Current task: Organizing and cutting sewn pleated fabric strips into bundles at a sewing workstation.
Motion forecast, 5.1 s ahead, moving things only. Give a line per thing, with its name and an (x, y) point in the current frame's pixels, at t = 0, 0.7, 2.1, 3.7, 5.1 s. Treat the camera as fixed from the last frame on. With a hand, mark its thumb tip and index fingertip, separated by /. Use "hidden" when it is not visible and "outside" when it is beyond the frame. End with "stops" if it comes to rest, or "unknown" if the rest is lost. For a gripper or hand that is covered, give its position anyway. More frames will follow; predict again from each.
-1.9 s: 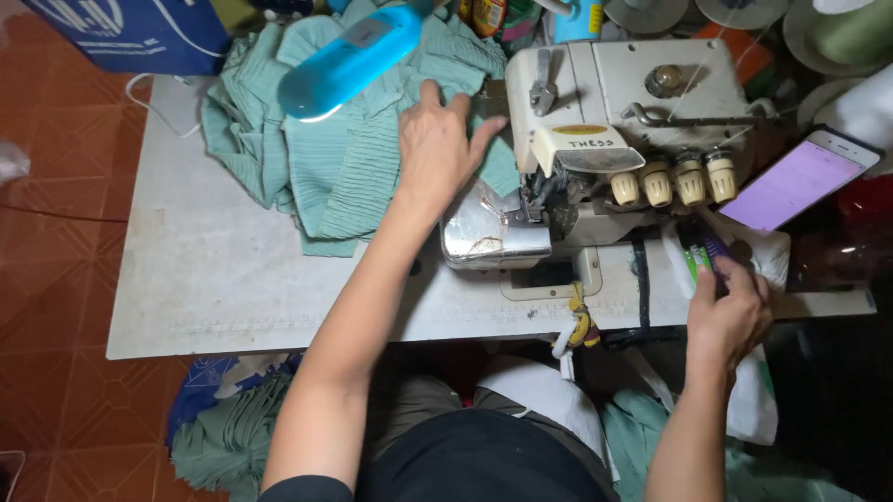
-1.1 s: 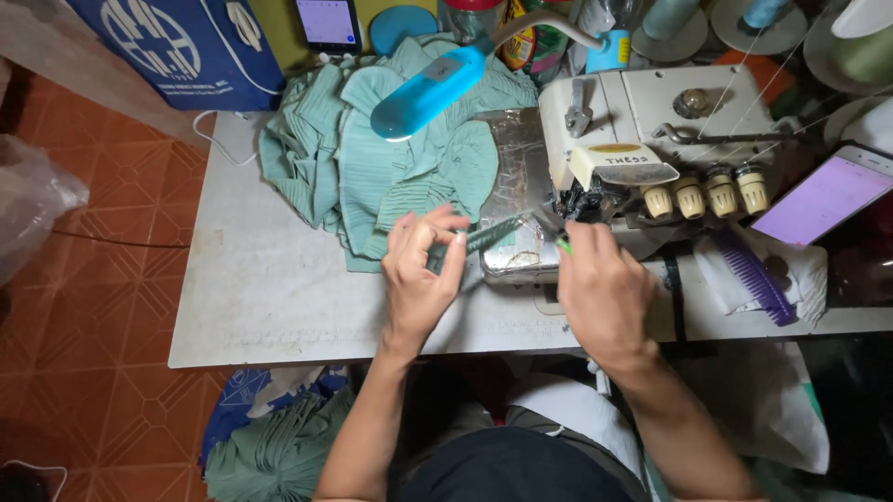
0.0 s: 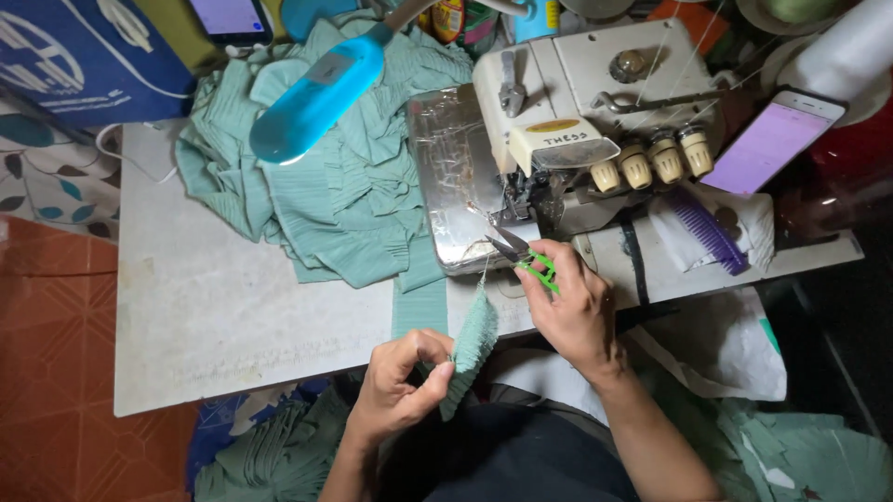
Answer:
green thread snips: (525, 259) (719, 225) stops
white fabric tie loop: (566, 337) (566, 337) (561, 342) (488, 378) (590, 351)
green pleated fabric strip: (470, 346) (406, 325) (446, 353) stops
left hand: (449, 365)/(437, 372) (418, 321)/(405, 308) (549, 352)/(530, 351) (482, 397)/(478, 392) (554, 411)/(549, 406)
right hand: (521, 270)/(536, 249) (705, 231)/(726, 214) (559, 361)/(558, 355) (480, 397)/(484, 398) (588, 388)/(586, 383)

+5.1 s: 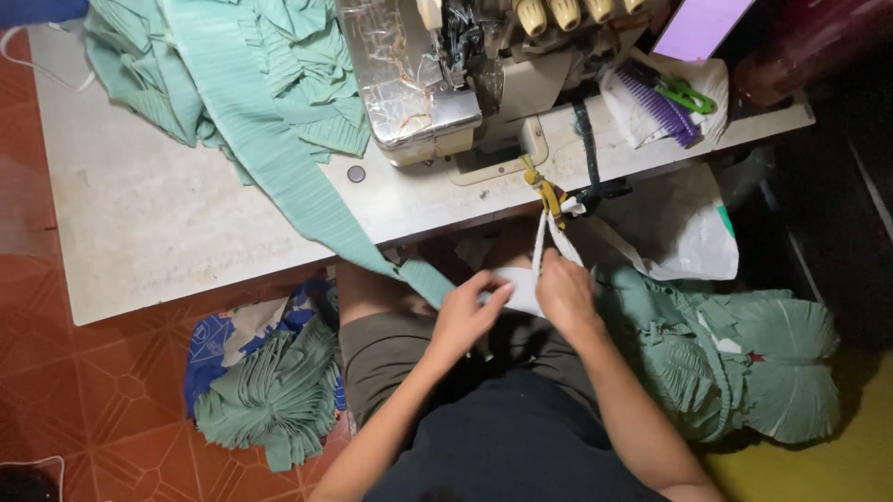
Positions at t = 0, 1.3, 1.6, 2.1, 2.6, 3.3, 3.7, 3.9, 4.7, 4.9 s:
green thread snips: hidden (734, 388) (760, 353) (763, 327) (767, 301) (686, 382) (789, 368) (785, 384) hidden hidden
white fabric tie loop: (553, 244) (712, 376) (659, 358) (605, 364) (725, 404) (696, 485) (782, 477) (780, 493) (827, 492) (846, 496)
green pleated fabric strip: (426, 282) (426, 282) (426, 282) hidden hidden (574, 371) (569, 332) (565, 344) (665, 364) (668, 384)
left hand: (510, 288)/(508, 287) (627, 360)/(624, 328) (634, 372)/(631, 361) (607, 327)/(586, 319) (580, 359)/(563, 347) (643, 368)/(626, 339) (557, 307)/(543, 303) (533, 322)/(519, 312) (535, 331)/(522, 338) (541, 329)/(524, 335)
right hand: (547, 272)/(547, 270) (832, 352)/(797, 333) (794, 321)/(762, 305) (586, 399)/(576, 397) (707, 276)/(720, 275) (637, 380)/(646, 369) (737, 369)/(740, 358) (758, 384)/(749, 366) (808, 394)/(830, 399) (826, 393)/(850, 408)

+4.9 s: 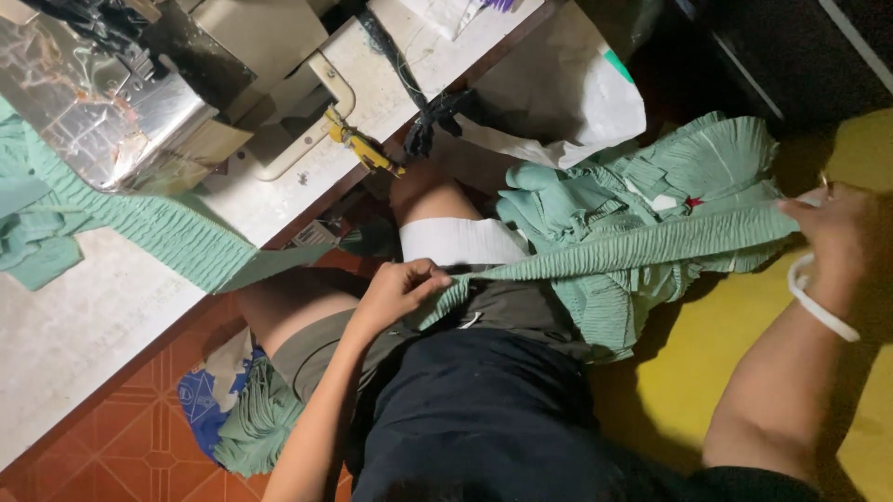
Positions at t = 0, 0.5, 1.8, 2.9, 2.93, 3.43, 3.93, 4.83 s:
white fabric tie loop: (816, 300) (611, 377) hidden hidden hidden (571, 400) (845, 386) (749, 323)
pile of chained green pleated strips: (31, 216) (31, 216) outside outside outside (68, 319) stops
green pleated fabric strip: (635, 248) (585, 243) hidden hidden hidden hidden hidden hidden
green pleated fabric strip: (438, 303) (440, 288) hidden (440, 287) (439, 284) (463, 344) (635, 290) (616, 252)
green pleated fabric strip: hidden hidden hidden hidden hidden hidden (378, 317) (438, 279)
left hand: (448, 280)/(436, 292) (449, 267)/(443, 269) outside (22, 130)/(38, 120) (23, 139)/(35, 129) (427, 357)/(443, 314) (373, 306)/(359, 318) (427, 265)/(415, 280)
right hand: (777, 204)/(804, 210) (505, 276)/(509, 249) unknown

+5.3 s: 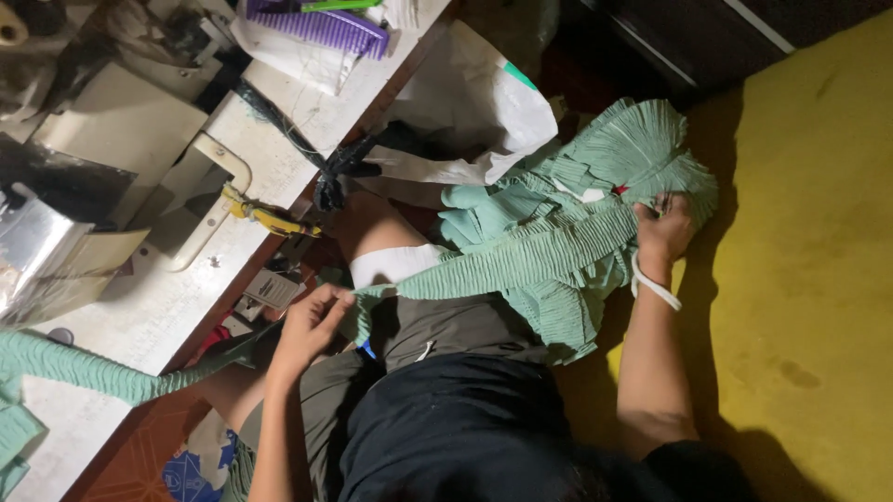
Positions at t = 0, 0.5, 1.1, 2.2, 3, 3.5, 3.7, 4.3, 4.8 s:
green thread snips: hidden hidden hidden hidden hidden hidden hidden (382, 337) (411, 340)
white fabric tie loop: (653, 284) (657, 367) (744, 410) (511, 409) (507, 413) (742, 339) (664, 293) (511, 394) (503, 407)
green pleated fabric strip: (366, 314) (514, 259) (540, 365) (457, 295) (467, 300) hidden hidden hidden hidden
green pleated fabric strip: hidden hidden (299, 463) (328, 376) (380, 394) (529, 307) (492, 278) (476, 295) (481, 305)
green pleated fabric strip: hidden hidden hidden hidden hidden (318, 392) (338, 364) (347, 368) (380, 401)
left hand: (350, 298)/(353, 303) (470, 313)/(451, 249) (362, 417)/(341, 417) (334, 358)/(333, 338) (380, 384)/(371, 335) (313, 389)/(308, 398) (333, 348)/(318, 367) (345, 346)/(344, 357) (372, 374)/(374, 342)
right hand: (638, 205)/(658, 208) (585, 252)/(576, 250) (742, 280)/(763, 277) (396, 354)/(384, 333) (399, 376)/(401, 351) (705, 222)/(734, 252) (626, 219)/(640, 215) (392, 346)/(385, 322) (387, 377)/(376, 342)

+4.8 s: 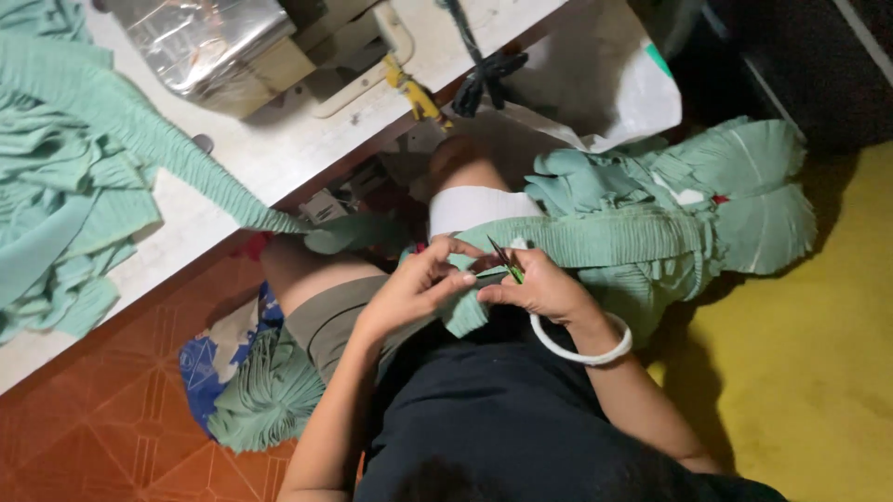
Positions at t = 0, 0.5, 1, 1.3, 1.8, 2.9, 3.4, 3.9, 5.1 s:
green thread snips: (508, 264) (700, 242) (556, 262) (479, 273) (550, 260) (529, 250) (833, 283) (780, 267) hidden
white fabric tie loop: (582, 349) (711, 366) (718, 348) (567, 329) (652, 312) (617, 299) (852, 358) (800, 342) (745, 307)
green pleated fabric strip: (467, 307) (550, 251) (585, 239) (585, 239) (585, 239) (585, 239) (585, 239) (585, 239) hidden
green pleated fabric strip: hidden hidden hidden (432, 284) (379, 272) (453, 288) (536, 298) (607, 286) (585, 242)
green pleated fabric strip: hidden hidden hidden hidden (32, 293) outside (122, 293) (388, 281) (404, 256)
left hand: (472, 276)/(480, 250) (409, 252)/(411, 237) (346, 198)/(341, 190) (406, 298)/(401, 311) outside (441, 338)/(443, 256) (51, 311)/outside (333, 290)/(333, 238) (410, 246)/(392, 264)
right hand: (475, 290)/(472, 257) (666, 230)/(656, 226) (693, 241)/(678, 242) (454, 330)/(433, 254) (521, 299)/(521, 303) (503, 303)/(477, 287) (773, 304)/(766, 273) (738, 285)/(749, 253) (728, 208)/(787, 212)

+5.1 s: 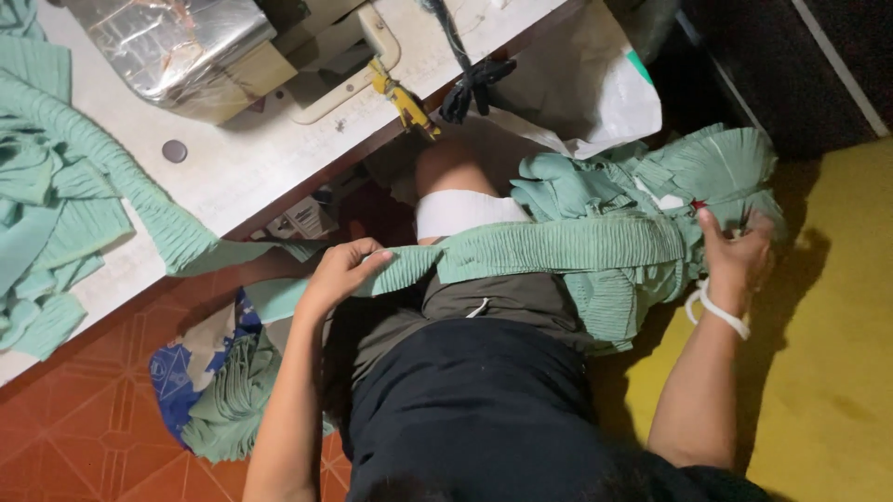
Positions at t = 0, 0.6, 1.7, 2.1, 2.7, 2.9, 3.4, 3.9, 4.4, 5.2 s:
green thread snips: hidden hidden hidden (708, 208) (476, 250) (493, 268) (629, 245) (734, 228) (447, 255) (737, 224)
white fabric tie loop: (717, 308) (567, 342) (782, 326) (717, 321) (566, 330) (569, 338) (824, 346) (711, 306) (544, 323) (748, 310)
green pleated fabric strip: (384, 272) (378, 287) (586, 262) (545, 259) (551, 255) (538, 262) (538, 262) hidden hidden hidden
green pleated fabric strip: hidden hidden (372, 276) (398, 260) (392, 271) (441, 286) (633, 277) (563, 246) (571, 243) (530, 227)
green pleated fabric strip: hidden hidden hidden hidden hidden hidden (372, 312) (384, 272) (390, 279) (540, 260)
left hand: (389, 253)/(371, 271) (390, 257)/(394, 264) (360, 276)/(350, 291) (394, 255)/(385, 272) (396, 264)/(397, 275) (439, 284)/(439, 294) (360, 302)/(342, 310) (379, 251)/(360, 268) (391, 258)/(385, 270) (385, 290)/(361, 288)
right hand: (702, 212)/(756, 216) (460, 269)/(468, 251) (756, 225)/(769, 248) (682, 196)/(711, 191) (469, 260)/(472, 236) (455, 310)/(444, 244) (848, 231)/(842, 285) (702, 219)/(756, 220) (453, 266)/(450, 246) (703, 223)/(710, 225)

